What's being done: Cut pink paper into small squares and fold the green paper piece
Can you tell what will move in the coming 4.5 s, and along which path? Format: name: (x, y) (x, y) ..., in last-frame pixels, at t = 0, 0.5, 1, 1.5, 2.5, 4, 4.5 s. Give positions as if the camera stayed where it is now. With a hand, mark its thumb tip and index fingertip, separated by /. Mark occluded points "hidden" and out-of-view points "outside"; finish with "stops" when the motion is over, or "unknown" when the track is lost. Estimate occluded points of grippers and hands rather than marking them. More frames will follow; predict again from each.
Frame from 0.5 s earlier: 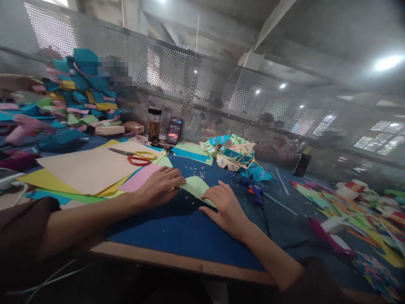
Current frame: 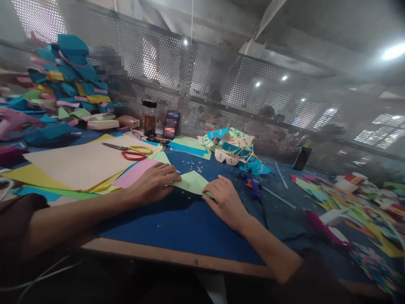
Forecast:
left hand: (173, 182)/(181, 182) (181, 200)/(183, 198) (182, 200)/(180, 201) (183, 198)/(179, 200) (189, 196)/(184, 196) stops
right hand: (204, 196)/(202, 195) (201, 199)/(203, 201) (202, 199)/(205, 200) (201, 199)/(206, 201) (204, 199)/(205, 199) (206, 198)/(210, 200) (208, 198)/(212, 200)

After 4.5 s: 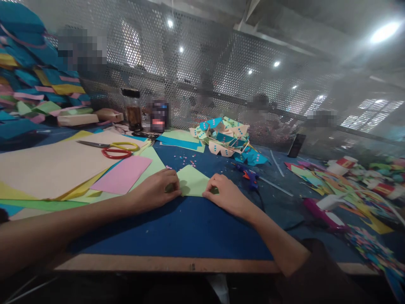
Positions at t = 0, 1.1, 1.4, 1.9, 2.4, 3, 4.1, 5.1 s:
right hand: (204, 194)/(208, 196) (205, 194)/(208, 196) (205, 195)/(209, 197) (208, 195)/(212, 197) (209, 195)/(213, 197) (210, 195)/(214, 197) (213, 195)/(216, 196) (215, 194)/(218, 195)

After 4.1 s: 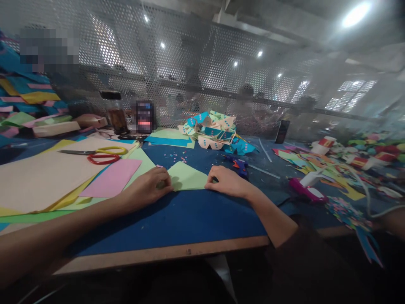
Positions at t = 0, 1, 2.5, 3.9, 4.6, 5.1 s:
right hand: (206, 187)/(209, 188) (208, 187)/(211, 187) (216, 186)/(219, 187) (226, 188)/(230, 188) (199, 183)/(202, 183) (182, 188)/(186, 188)

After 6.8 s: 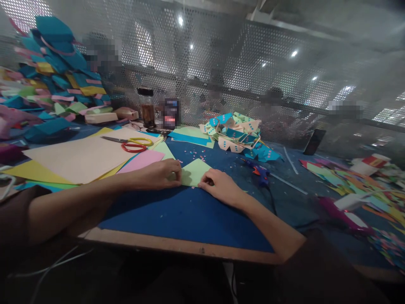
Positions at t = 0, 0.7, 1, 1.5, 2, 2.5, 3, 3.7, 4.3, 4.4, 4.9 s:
left hand: (179, 183)/(178, 183) (178, 181)/(176, 183) (176, 181)/(172, 181) (170, 180)/(167, 180) (166, 180)/(164, 180) (160, 178)/(159, 180) (169, 179)/(167, 179) (188, 183)/(182, 183) (188, 182)/(182, 183) (188, 182)/(184, 183) (188, 181)/(193, 186)

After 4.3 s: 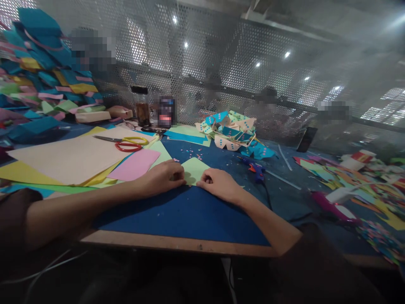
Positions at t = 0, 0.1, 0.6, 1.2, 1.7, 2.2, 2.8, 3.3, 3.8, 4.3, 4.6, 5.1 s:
left hand: (185, 181)/(179, 182) (185, 181)/(181, 182) (185, 180)/(190, 184) (186, 180)/(194, 186) (185, 181)/(194, 186) (186, 184)/(198, 187) (191, 187)/(206, 187) stops
right hand: (198, 183)/(204, 185) (198, 183)/(205, 186) (201, 184)/(206, 186) (206, 185)/(211, 187) (209, 184)/(212, 187) (208, 184)/(211, 186) (211, 185)/(216, 187) (217, 186)/(221, 188) (222, 188)/(225, 188) (228, 188)/(231, 189) (232, 188)/(235, 190) (237, 190)/(240, 190)

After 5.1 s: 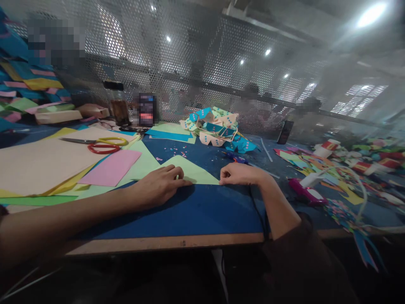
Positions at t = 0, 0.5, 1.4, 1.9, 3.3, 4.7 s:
left hand: (178, 184)/(193, 184) (178, 185)/(193, 184) (178, 184)/(192, 185) (179, 182)/(188, 184) (179, 181)/(180, 181) (165, 182)/(168, 181)
right hand: (222, 184)/(225, 185) (228, 184)/(224, 183) (197, 182)/(195, 182) stops

